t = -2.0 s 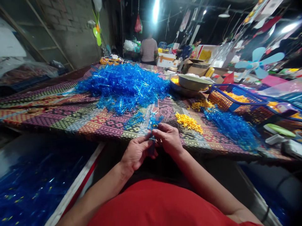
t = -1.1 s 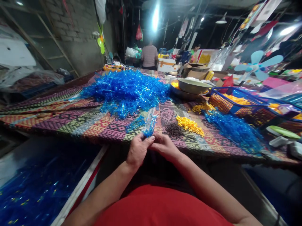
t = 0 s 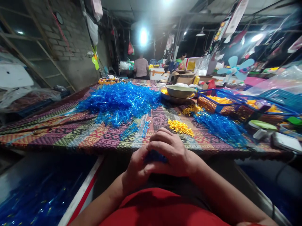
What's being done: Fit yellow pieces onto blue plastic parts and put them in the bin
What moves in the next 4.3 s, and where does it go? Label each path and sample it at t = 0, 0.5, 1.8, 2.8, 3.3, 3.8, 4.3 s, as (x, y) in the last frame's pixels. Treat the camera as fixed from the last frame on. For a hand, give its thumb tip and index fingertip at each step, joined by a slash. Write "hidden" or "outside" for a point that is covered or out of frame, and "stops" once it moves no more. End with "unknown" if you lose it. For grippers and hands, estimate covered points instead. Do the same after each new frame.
translucent blue plastic toy assembly: (155, 156) (156, 147) (155, 151) (150, 143) (152, 141) (151, 140) (149, 144)
left hand: (157, 163)/(159, 153) (156, 156)/(156, 157) (153, 156)/(158, 152) unknown
right hand: (148, 174)/(143, 151) (152, 157)/(148, 140) (158, 151)/(153, 145) (152, 145)/(154, 151) (152, 146)/(151, 146) (151, 144)/(152, 146) (148, 146)/(151, 153)

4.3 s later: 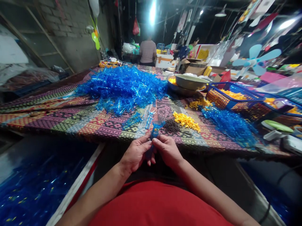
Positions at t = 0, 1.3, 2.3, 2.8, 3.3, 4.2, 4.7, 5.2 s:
translucent blue plastic toy assembly: (154, 137) (146, 130) (163, 137) (148, 134) (160, 144) (155, 145) (155, 144) (155, 132)
left hand: (154, 143)/(155, 132) (153, 137)/(150, 135) (160, 149)/(162, 149) (149, 138)/(147, 131) (161, 148)/(165, 142) (149, 151)/(152, 147) (149, 148)/(151, 145) (151, 147)/(151, 131)
right hand: (154, 140)/(155, 146) (146, 152)/(145, 155) (153, 136)/(157, 134) (158, 141)/(155, 133) (160, 147)/(157, 139) (163, 147)/(160, 141) (159, 148)/(158, 141) (167, 142)/(164, 136)

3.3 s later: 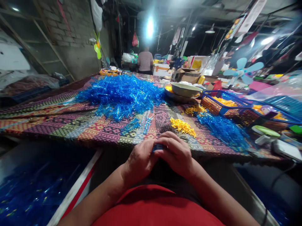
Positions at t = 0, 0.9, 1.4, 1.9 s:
translucent blue plastic toy assembly: (157, 148) (153, 150) (153, 148) (153, 137)
left hand: (159, 152)/(162, 146) (147, 155)/(150, 151) (148, 153)/(149, 150) (149, 151)/(149, 135)
right hand: (158, 150)/(154, 143) (160, 150)/(158, 145) (157, 152)/(156, 146) (165, 146)/(162, 140)

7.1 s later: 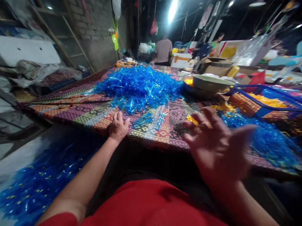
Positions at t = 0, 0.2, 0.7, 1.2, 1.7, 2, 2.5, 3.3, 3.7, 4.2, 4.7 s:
translucent blue plastic half shell: hidden hidden hidden hidden hidden (146, 113) (157, 148) (164, 157) (162, 156) (156, 160) (159, 162)
small yellow plastic piece: hidden hidden hidden hidden hidden hidden hidden (171, 145) (164, 147) (160, 145) (165, 148)
left hand: (129, 119)/(121, 111) (129, 119)/(121, 111) (128, 119)/(121, 111) (146, 116)/(144, 117) (144, 115)/(145, 116) (148, 117)/(146, 111) (165, 144)/(163, 141) (171, 151)/(170, 148) (167, 153)/(168, 153) (164, 147)/(163, 154) (168, 149)/(166, 155)
right hand: (228, 123)/(198, 116) (211, 123)/(186, 119) (203, 125)/(183, 123) (170, 173)/(172, 176) (209, 136)/(206, 138) (205, 134)/(202, 136) (212, 137)/(208, 139) (176, 145)/(175, 146) (168, 149)/(165, 152) (188, 137)/(186, 140) (185, 137)/(185, 141)

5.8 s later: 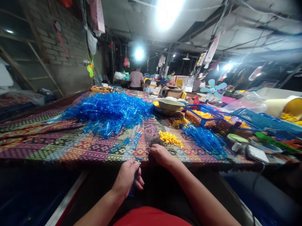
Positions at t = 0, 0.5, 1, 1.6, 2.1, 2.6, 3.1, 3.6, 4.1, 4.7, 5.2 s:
translucent blue plastic half shell: (134, 178) (138, 161) (141, 161) (142, 163) (142, 166) (143, 168) (135, 184) (144, 167) (145, 168) (142, 167) (140, 167)
small yellow plastic piece: (138, 161) (139, 160) (142, 163) (142, 165) (143, 168) (143, 171) (143, 172) (144, 168) (146, 169) (143, 164) hidden
right hand: (152, 153)/(152, 156) (151, 154)/(152, 157) (148, 162)/(147, 165) (147, 163)/(148, 167) (148, 165)/(150, 169) (148, 168)/(149, 171) (147, 166)/(148, 168) (150, 166)/(147, 167) (152, 167)/(148, 166) (152, 165)/(148, 163) (147, 164)/(143, 166)

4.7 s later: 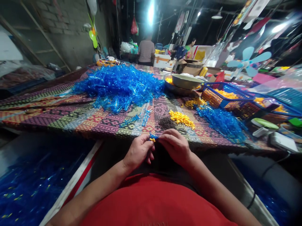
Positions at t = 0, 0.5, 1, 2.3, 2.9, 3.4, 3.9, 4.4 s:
translucent blue plastic half shell: (151, 142) (149, 142) (133, 133) (133, 140) (150, 140) (154, 140) (153, 138) (153, 136)
translucent blue plastic half shell: (146, 117) (146, 117) (146, 117) (151, 127) (158, 136) (156, 136) (155, 135) (155, 133)
small yellow plastic piece: (152, 140) hidden hidden (133, 129) (153, 133) (156, 133) stops
left hand: (154, 143)/(156, 144) (151, 138)/(157, 140) (136, 133)/(138, 137) (136, 133)/(136, 130) (155, 136)/(157, 129) (157, 137)/(160, 132) (157, 137)/(160, 134) (155, 136)/(159, 131)
right hand: (161, 141)/(158, 139) (156, 140)/(152, 141) (135, 134)/(135, 136) (147, 126)/(146, 120) (159, 134)/(157, 128) (158, 136)/(158, 138) (157, 135)/(160, 137) (157, 133)/(159, 137)

